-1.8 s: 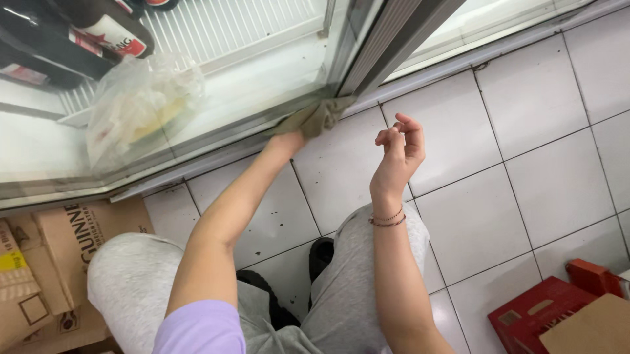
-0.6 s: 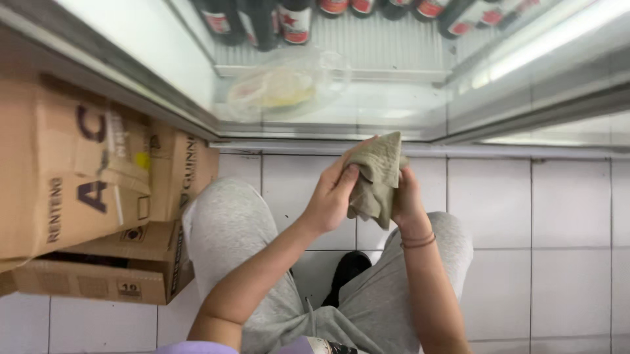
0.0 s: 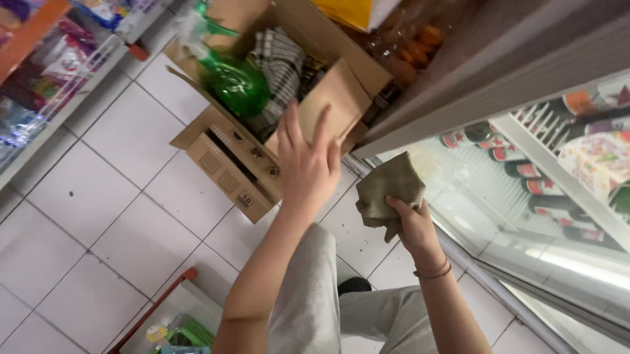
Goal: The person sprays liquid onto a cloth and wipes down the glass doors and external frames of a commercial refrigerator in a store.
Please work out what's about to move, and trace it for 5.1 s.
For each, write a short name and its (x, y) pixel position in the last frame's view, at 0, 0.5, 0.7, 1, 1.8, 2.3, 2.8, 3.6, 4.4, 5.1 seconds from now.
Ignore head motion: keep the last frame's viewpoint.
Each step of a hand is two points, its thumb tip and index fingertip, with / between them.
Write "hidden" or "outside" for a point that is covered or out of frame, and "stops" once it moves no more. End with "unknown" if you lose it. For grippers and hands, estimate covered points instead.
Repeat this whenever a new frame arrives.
olive green cloth: (389, 191) (301, 127) (290, 107) (300, 106) hidden hidden hidden hidden hidden hidden
black and white checkered cloth: (279, 71) (247, 51) (231, 35) outside hidden hidden hidden hidden hidden hidden
left hand: (335, 139)/(325, 107) (284, 92)/(273, 84) (242, 76)/(239, 60) (186, 75)/(133, 2) unknown
right hand: (390, 197)/(387, 184) (319, 140)/(323, 130) (306, 124)/(315, 111) (298, 77)/(319, 46) unknown

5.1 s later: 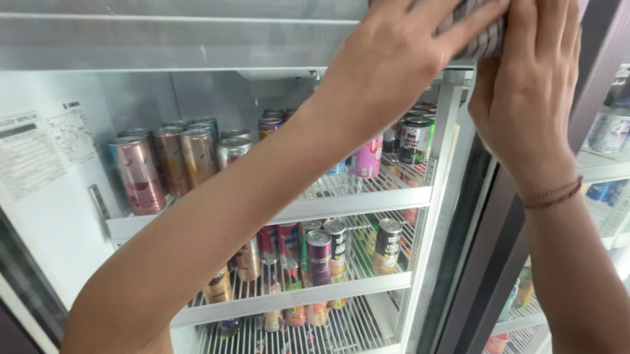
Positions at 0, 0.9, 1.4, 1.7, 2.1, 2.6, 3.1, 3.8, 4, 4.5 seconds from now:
black and white checkered cloth: (477, 28) (443, 237) (317, 135) (278, 300) (230, 181) (206, 339) (131, 245) (206, 290) (221, 298) outside
left hand: (431, 43)/outside (416, 279)/(437, 258) (283, 169)/(331, 155) (270, 331)/(288, 318) (187, 195)/(229, 183) outside (114, 260)/(102, 247) (188, 317)/(195, 302) (202, 335)/(212, 320) outside
right hand: (502, 62)/outside (448, 270)/(454, 243) (364, 165)/(350, 116) (305, 316)/(296, 297) (278, 192)/(265, 146) outside/(216, 345) (182, 244)/(170, 228) (249, 299)/(244, 270) (252, 318)/(245, 297) outside

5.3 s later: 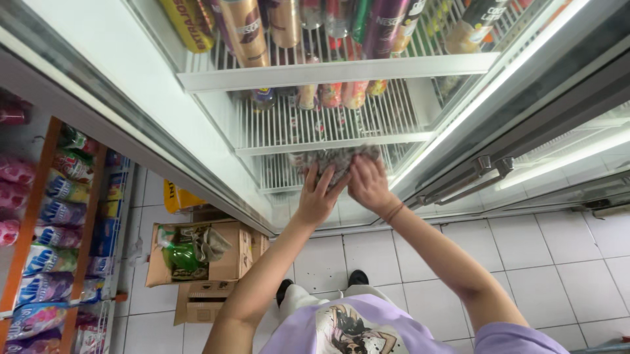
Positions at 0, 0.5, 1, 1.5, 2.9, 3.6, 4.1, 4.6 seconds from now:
black and white checkered cloth: (337, 162) (433, 100) (478, 111) (467, 128) (301, 155) (299, 224) (347, 195) (350, 221)
left hand: (336, 184)/(352, 177) (424, 136)/(447, 125) (474, 140)/(491, 121) (466, 146)/(484, 132) (305, 171)/(308, 154) (297, 234)/(292, 226) (344, 205)/(354, 201) (356, 232)/(363, 228)
right hand: (353, 176)/(353, 165) (440, 121)/(455, 105) (468, 129)/(502, 104) (467, 148)/(487, 125) (310, 168)/(312, 154) (302, 237)/(294, 230) (361, 200)/(362, 198) (355, 225)/(355, 220)

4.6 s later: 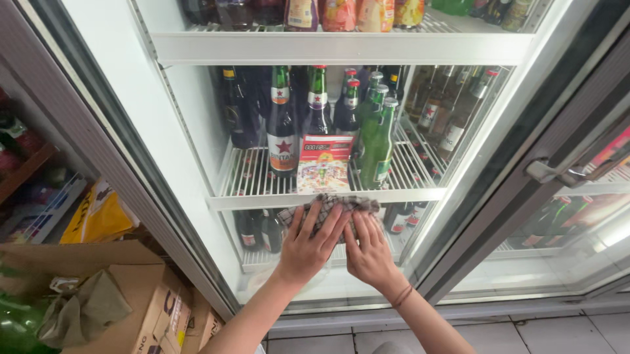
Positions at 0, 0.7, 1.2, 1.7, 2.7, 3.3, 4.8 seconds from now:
black and white checkered cloth: (332, 211) (455, 197) (563, 167) (423, 296) (410, 212) (292, 253) (272, 322)
left hand: (340, 225)/(351, 206) (465, 226)/(479, 209) (575, 192)/(618, 176) (426, 308)/(442, 302) (381, 240)/(406, 235) (296, 264)/(308, 265) (273, 329)/(288, 321)
right hand: (348, 241)/(344, 219) (506, 210)/(540, 188) (540, 284)/(565, 267) (527, 341)/(542, 321) (416, 320)/(417, 298) (341, 326)/(338, 307) (340, 340)/(333, 326)

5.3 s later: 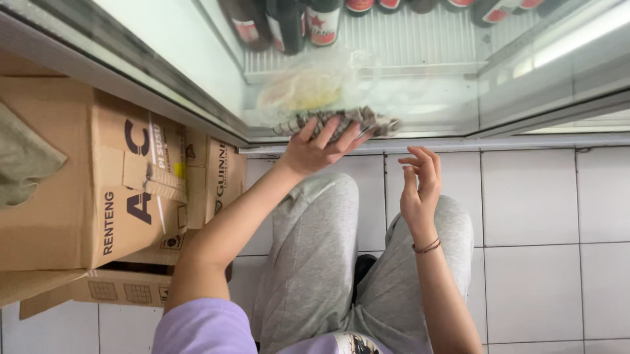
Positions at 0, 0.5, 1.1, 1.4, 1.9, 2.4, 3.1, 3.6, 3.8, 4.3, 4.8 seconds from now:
olive green cloth: (24, 159) (24, 159) (24, 159) (24, 159) (24, 159) (24, 159) (24, 159) (24, 159) (24, 159) outside outside
black and white checkered cloth: (337, 124) (463, 36) (488, 86) (601, 68) (580, 75) (456, 129) (405, 176) (91, 210) outside (27, 194) outside
left hand: (358, 141)/(370, 129) (477, 83)/(528, 60) (491, 106)/(512, 100) (611, 90)/outside (587, 105)/(597, 92) (459, 146)/(475, 136) (385, 192)/(379, 158) outside outside outside unknown
right hand: (409, 166)/(408, 148) (496, 165)/(500, 149) (517, 169)/(526, 150) (531, 171)/(541, 155) (543, 173)/(549, 155) (552, 183)/(551, 165) (416, 189)/(414, 162) (94, 223)/(99, 194) outside/(6, 198) (14, 195)/(34, 180) outside

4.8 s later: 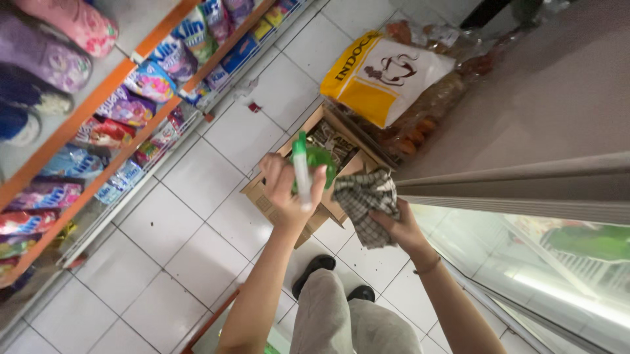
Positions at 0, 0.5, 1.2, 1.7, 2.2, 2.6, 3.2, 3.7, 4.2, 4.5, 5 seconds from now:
olive green cloth: (427, 225) (512, 296) outside outside outside outside outside outside outside outside outside
black and white checkered cloth: (369, 205) outside outside outside outside outside outside outside outside outside outside
green spray bottle: (312, 167) outside outside outside outside hidden hidden hidden outside outside outside
left hand: (320, 169)/(307, 171) (495, 340)/(533, 313) outside outside outside unknown
right hand: (371, 213)/(376, 190) outside outside outside outside outside outside outside outside outside outside

